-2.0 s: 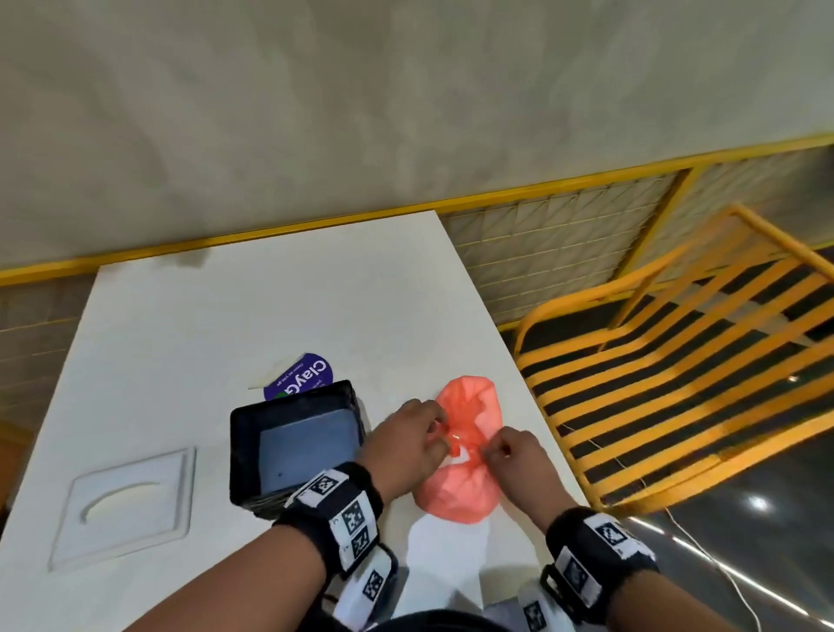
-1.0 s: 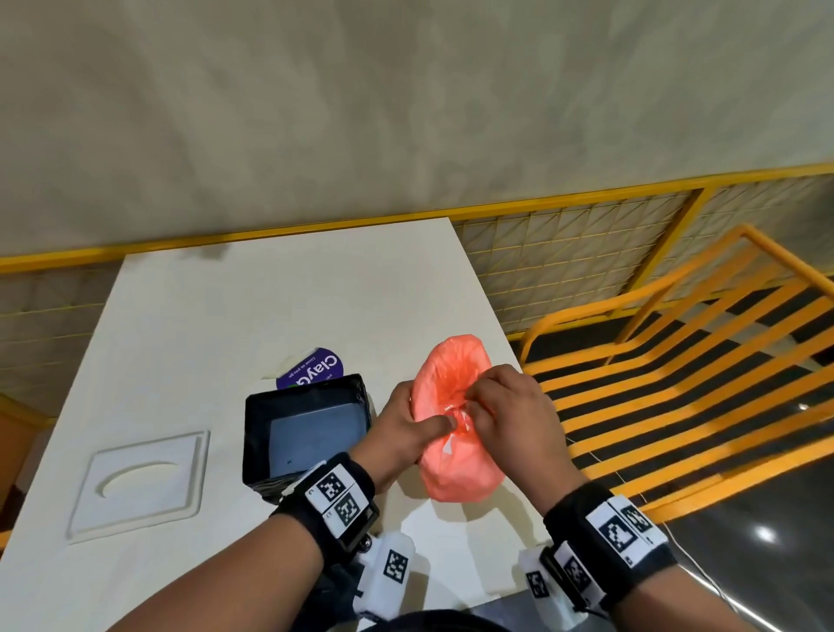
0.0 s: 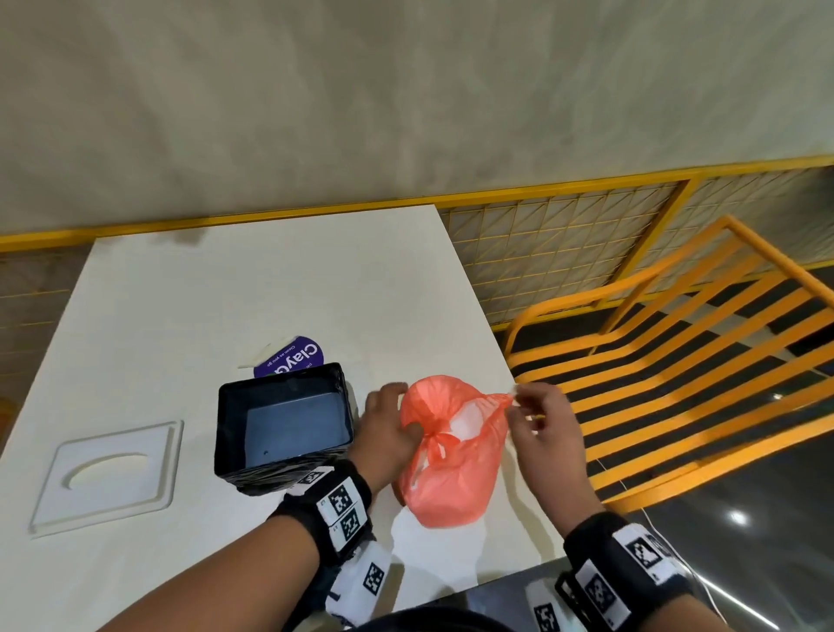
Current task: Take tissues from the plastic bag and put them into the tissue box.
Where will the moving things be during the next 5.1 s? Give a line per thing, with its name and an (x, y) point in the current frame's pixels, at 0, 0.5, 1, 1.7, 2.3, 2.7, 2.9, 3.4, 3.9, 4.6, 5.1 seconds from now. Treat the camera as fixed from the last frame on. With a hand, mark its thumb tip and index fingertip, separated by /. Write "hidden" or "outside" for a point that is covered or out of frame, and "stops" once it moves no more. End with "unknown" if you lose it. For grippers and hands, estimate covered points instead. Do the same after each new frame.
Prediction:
orange plastic bag: (455, 451) (450, 446) (470, 442) (478, 443) (484, 443) (494, 441) (493, 446) (500, 452) (185, 474) stops
stack of white tissues: (465, 421) (457, 430) (470, 439) (469, 432) (471, 429) (476, 431) (476, 433) (483, 421) (463, 386) (263, 369) (223, 347)
left hand: (417, 424)/(408, 392) (427, 447)/(446, 431) (417, 372)/(412, 375) (456, 444)/(460, 380) (451, 419)/(443, 382) (464, 425)/(465, 380) (472, 424)/(463, 383) (451, 422)/(479, 394) (446, 367)/(447, 363) (181, 339)/(223, 333) (133, 341)/(201, 328)
right hand: (510, 408)/(514, 389) (467, 446)/(455, 448) (512, 460)/(498, 460) (499, 461)/(467, 443) (499, 466)/(472, 451) (490, 454)/(489, 416) (488, 435)/(498, 383) (488, 424)/(491, 399) (498, 359)/(519, 318) (284, 374)/(300, 336) (247, 362)/(260, 276)

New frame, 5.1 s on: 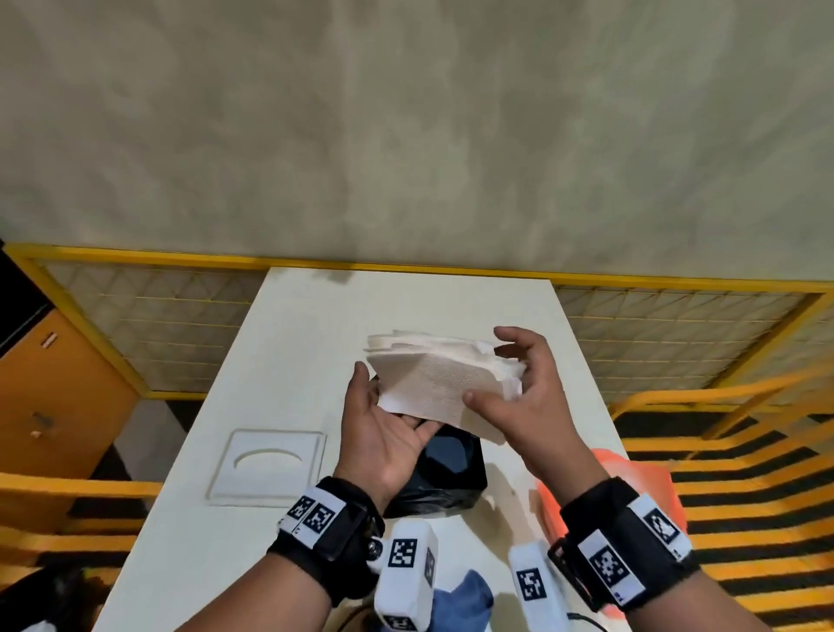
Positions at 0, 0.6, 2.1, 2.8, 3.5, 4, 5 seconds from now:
orange plastic bag: (628, 485) (628, 485) (628, 485) (628, 485) (628, 485) (628, 485) (643, 498)
stack of white tissues: (440, 381) (448, 385) (451, 339) (426, 422) (425, 456) (451, 455) (436, 466)
left hand: (370, 362)/(409, 361) (428, 410)/(427, 371) (432, 360)/(404, 313) (409, 412)/(387, 382) (391, 430)/(409, 417) (450, 453)/(453, 455) (566, 518)/(562, 515)
right hand: (465, 397)/(499, 333) (491, 371)/(507, 320) (478, 338)/(442, 322) (464, 427)/(453, 412) (460, 441)/(448, 417) (551, 454)/(542, 459) (578, 526)/(596, 522)

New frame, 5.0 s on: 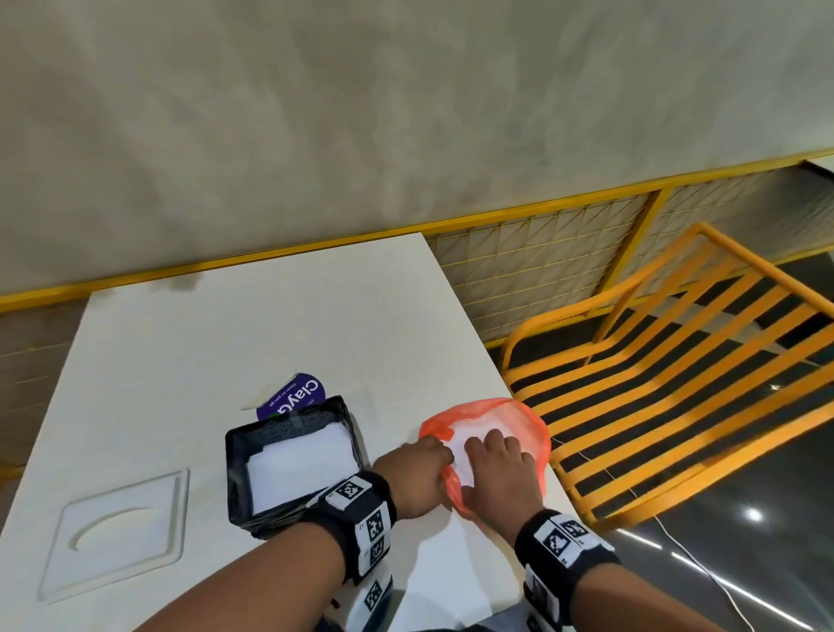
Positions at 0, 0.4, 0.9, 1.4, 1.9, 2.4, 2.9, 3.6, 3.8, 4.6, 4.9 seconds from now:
orange plastic bag: (493, 443) (485, 445) (477, 470) (444, 472) stops
stack of white tissues: (477, 438) (471, 444) (474, 450) (408, 435) (266, 435) (194, 406) (221, 437) (232, 441) (220, 435) (246, 441) (251, 445)
left hand: (441, 479)/(443, 474) (425, 487)/(432, 485) (420, 490)/(431, 480) (384, 390)/(377, 340) (271, 416)/(274, 391) (211, 429)/(209, 409) (151, 423)/(130, 366) (239, 368)/(214, 392) (224, 341)/(221, 349) (235, 411)/(224, 355) (237, 426)/(229, 367)
right hand: (457, 481)/(477, 468) (473, 478)/(476, 457) (499, 433)/(493, 446) (432, 392)/(427, 399) (325, 422)/(316, 398) (351, 348)/(312, 376) (286, 416)/(275, 400) (317, 389)/(274, 411) (323, 392)/(285, 409) (306, 408)/(281, 410) (337, 366)/(279, 397)

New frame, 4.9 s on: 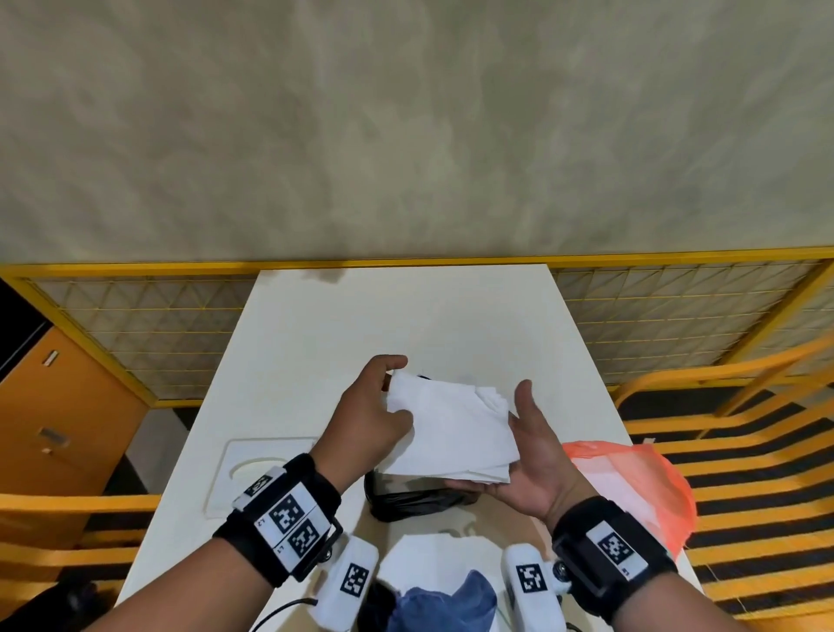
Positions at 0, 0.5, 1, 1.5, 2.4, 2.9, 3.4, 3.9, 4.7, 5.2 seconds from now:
orange plastic bag: (633, 494) (633, 494) (633, 494) (633, 494) (633, 494) (644, 518) (625, 513) (622, 496) stops
stack of white tissues: (447, 429) (440, 424) (426, 445) (422, 447) (391, 448) (422, 461) stops
stack of white tissues: (615, 487) (615, 487) (615, 487) (615, 487) (615, 487) (628, 500) (623, 494) (649, 456) (431, 390) (399, 330)
left hand: (404, 410)/(406, 357) (413, 415)/(422, 400) (404, 434)/(401, 412) (384, 436)/(387, 395) (463, 457)/(473, 453) (578, 497)/(585, 488) (578, 516)/(586, 448) (613, 443)/(572, 391) (406, 385)/(413, 361) (322, 334)/(393, 333)
right hand: (509, 377)/(443, 393) (482, 383)/(449, 392) (458, 406)/(443, 410) (459, 440)/(446, 418) (595, 459)/(581, 466) (595, 517)/(595, 493) (620, 513)/(603, 506) (641, 467)/(629, 444) (468, 385)/(447, 377) (426, 353)/(441, 339)

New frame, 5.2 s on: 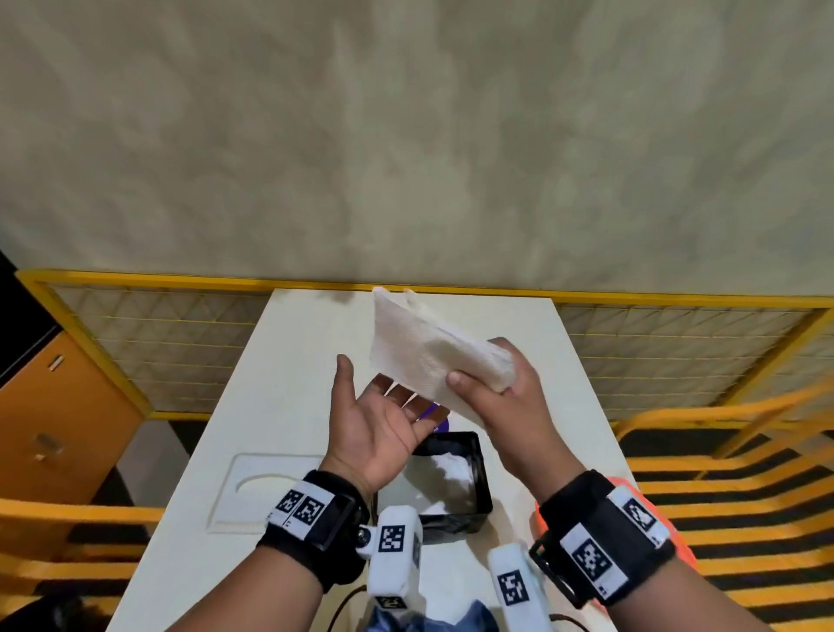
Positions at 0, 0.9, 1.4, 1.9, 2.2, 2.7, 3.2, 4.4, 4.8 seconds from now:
orange plastic bag: (623, 519) (623, 519) (623, 519) (623, 519) (623, 519) (645, 552) (666, 559) (637, 531) (637, 531)
stack of white tissues: (433, 354) (444, 435) (430, 464) (427, 479) (437, 480) (447, 485) stops
stack of white tissues: hidden hidden (617, 530) (617, 530) (617, 530) (595, 542) (625, 524) (457, 359) (454, 375)
left hand: (349, 354)/(413, 357) (412, 411)/(412, 410) (398, 460)/(398, 444) (393, 478)/(397, 488) (393, 495)/(401, 503) (570, 519)/(587, 518) (598, 548)/(600, 523) (374, 348)/(431, 350) (397, 352)/(440, 353)
right hand: (450, 377)/(464, 364) (477, 434)/(463, 412) (479, 472)/(459, 448) (449, 488)/(440, 486) (505, 479)/(489, 476) (599, 561)/(598, 522) (641, 535)/(633, 530) (472, 374)/(480, 343) (475, 386)/(474, 359)

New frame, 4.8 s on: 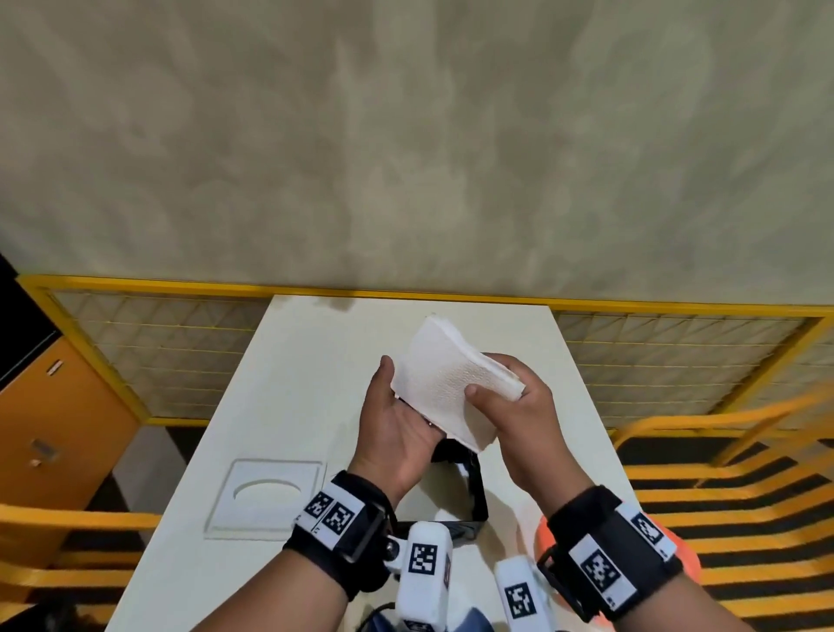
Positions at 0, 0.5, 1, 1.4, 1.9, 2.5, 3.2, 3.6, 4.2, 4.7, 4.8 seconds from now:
orange plastic bag: (573, 554) (573, 554) (573, 554) (573, 554) (573, 554) (642, 590) (624, 563) stops
stack of white tissues: (451, 381) (431, 462) (429, 475) (425, 478) (450, 484) (426, 490) stops
stack of white tissues: hidden hidden (630, 547) (630, 547) (630, 547) (602, 576) (640, 522) (602, 454) (437, 436) (422, 417) (420, 391)
left hand: (395, 358)/(438, 359) (398, 444)/(392, 436) (395, 473)/(395, 449) (385, 504)/(400, 498) (427, 488)/(429, 491) (593, 578)/(581, 555) (621, 539)/(602, 484) (538, 419)/(558, 433) (423, 424)/(434, 404) (377, 386)/(400, 386) (352, 378)/(397, 380)
right hand: (471, 392)/(471, 365) (467, 459)/(463, 427) (476, 469)/(462, 439) (458, 506)/(446, 511) (552, 498)/(545, 505) (615, 598)/(594, 553) (635, 515)/(631, 505) (595, 434)/(589, 419) (488, 404)/(454, 423) (446, 416)/(441, 383) (443, 400)/(454, 376)

